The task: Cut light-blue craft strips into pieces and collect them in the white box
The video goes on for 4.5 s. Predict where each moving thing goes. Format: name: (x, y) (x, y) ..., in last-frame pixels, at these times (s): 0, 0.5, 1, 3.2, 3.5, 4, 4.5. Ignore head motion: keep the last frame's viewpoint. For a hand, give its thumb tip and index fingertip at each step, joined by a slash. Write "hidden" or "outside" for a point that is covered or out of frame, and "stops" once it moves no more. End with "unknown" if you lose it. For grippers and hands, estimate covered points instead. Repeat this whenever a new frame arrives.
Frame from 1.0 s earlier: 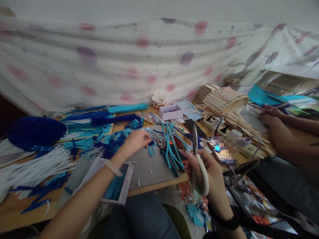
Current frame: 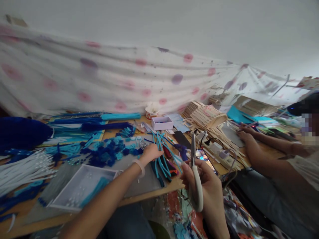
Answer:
white-handled scissors: (195, 174) (195, 178) (158, 175) (133, 184) stops
bunch of long light-blue craft strips: (161, 150) (155, 149) (145, 129) (136, 147) (141, 150) (142, 164) (123, 147)
left hand: (163, 154)/(160, 152) (159, 148)/(158, 148) (146, 132)/(145, 129) (113, 175)/(114, 182) (129, 182)/(135, 194) unknown
right hand: (179, 166)/(184, 167) (179, 165)/(183, 166) (157, 175)/(157, 171) (142, 111)/(138, 126) (143, 110)/(142, 130) (160, 107)/(169, 128) (185, 105)/(185, 122)

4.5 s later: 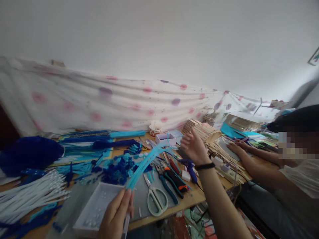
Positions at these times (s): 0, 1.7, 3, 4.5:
bunch of long light-blue craft strips: (146, 161) (148, 166) (196, 133) (183, 154)
left hand: (133, 188)/(134, 194) (127, 207)/(125, 222) (162, 214)/outside (133, 172)/(140, 170)
right hand: (192, 126)/(192, 139) (183, 133)/(184, 139) (177, 133)/(176, 152) (139, 177)/(151, 180)

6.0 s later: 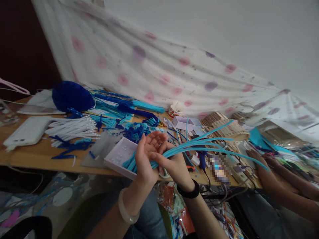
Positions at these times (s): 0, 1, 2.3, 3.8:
bunch of long light-blue craft strips: (200, 143) (187, 136) (182, 135) (184, 146)
left hand: (143, 134)/(159, 134) (138, 134)/(152, 139) (137, 137)/(145, 141) (157, 157)/(158, 159)
right hand: (150, 152)/(161, 158) (147, 159)/(147, 158) (145, 142)/(155, 154) (159, 141)/(164, 154)

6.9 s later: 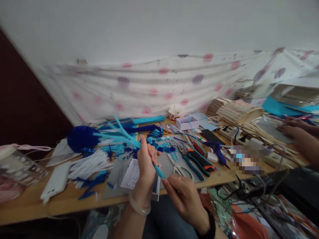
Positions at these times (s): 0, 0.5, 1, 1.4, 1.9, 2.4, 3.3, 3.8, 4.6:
bunch of long light-blue craft strips: (134, 142) (149, 158) (154, 161) (172, 145) (143, 149) (103, 149) (102, 152) (124, 141) (143, 141)
short light-blue strip piece: hidden hidden hidden hidden hidden hidden (146, 179) (154, 169) (156, 170)
right hand: (164, 182)/(175, 200) (178, 193)/(184, 210) (186, 196)/(192, 212) (188, 164)/(192, 182) (167, 167)/(170, 187) (156, 171)/(156, 172) (148, 173)/(146, 175) (156, 160)/(158, 162) (154, 158)/(157, 161)

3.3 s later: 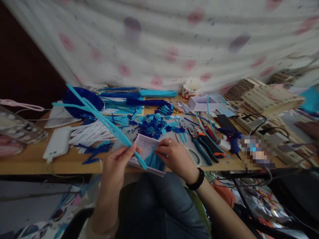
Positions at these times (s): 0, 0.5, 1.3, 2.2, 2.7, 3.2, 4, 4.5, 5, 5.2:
bunch of long light-blue craft strips: (106, 123) (133, 114) (159, 118) (156, 111) (164, 117) (167, 123) (166, 122) (166, 122) (165, 123) (162, 122)
short light-blue strip piece: (154, 157) (167, 151) (171, 153) (174, 150) (183, 155) (186, 158) (189, 157) (189, 154) (187, 155) (185, 154)
left hand: (136, 146)/(135, 147) (156, 140)/(153, 142) (175, 144)/(168, 144) (177, 137)/(170, 138) (187, 142)/(178, 143) (191, 144)/(181, 145) (192, 144)/(182, 144) (194, 141)/(182, 142) (188, 144)/(178, 143) (187, 142)/(176, 142)
right hand: (156, 152)/(153, 153) (170, 141)/(172, 144) (171, 140)/(173, 143) (174, 160)/(166, 156) (179, 174)/(175, 169) (182, 177)/(179, 171) (188, 175)/(181, 168) (178, 171)/(178, 171) (187, 170)/(182, 170) (192, 165)/(178, 172)

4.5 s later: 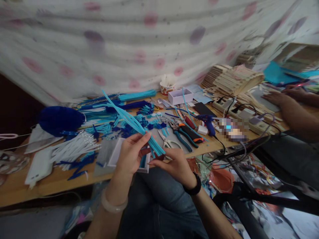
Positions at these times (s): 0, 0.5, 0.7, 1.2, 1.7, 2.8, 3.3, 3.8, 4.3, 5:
bunch of long light-blue craft strips: (131, 121) (129, 122) (126, 122) (119, 123) (117, 123) (131, 132) (120, 127) (107, 143) (101, 144) (98, 148)
short light-blue strip piece: (157, 145) (155, 147) (153, 146) (153, 148) (153, 152) (156, 155) (158, 152) (151, 148) (148, 149) (148, 151)
left hand: (154, 133)/(151, 136) (151, 136)/(147, 138) (150, 135)/(146, 137) (151, 139)/(147, 139) (151, 142)/(150, 143) (151, 142)/(150, 143) (156, 144)/(154, 145) (152, 143)/(150, 144) (145, 145)/(144, 145) (144, 150)/(144, 147)
right hand: (148, 163)/(153, 163) (154, 159)/(156, 162) (158, 155)/(151, 164) (156, 149)/(154, 149) (155, 153)/(151, 152) (160, 163)/(156, 156) (153, 156)/(152, 145) (165, 153)/(149, 141) (165, 151)/(151, 146) (161, 152)/(151, 150)

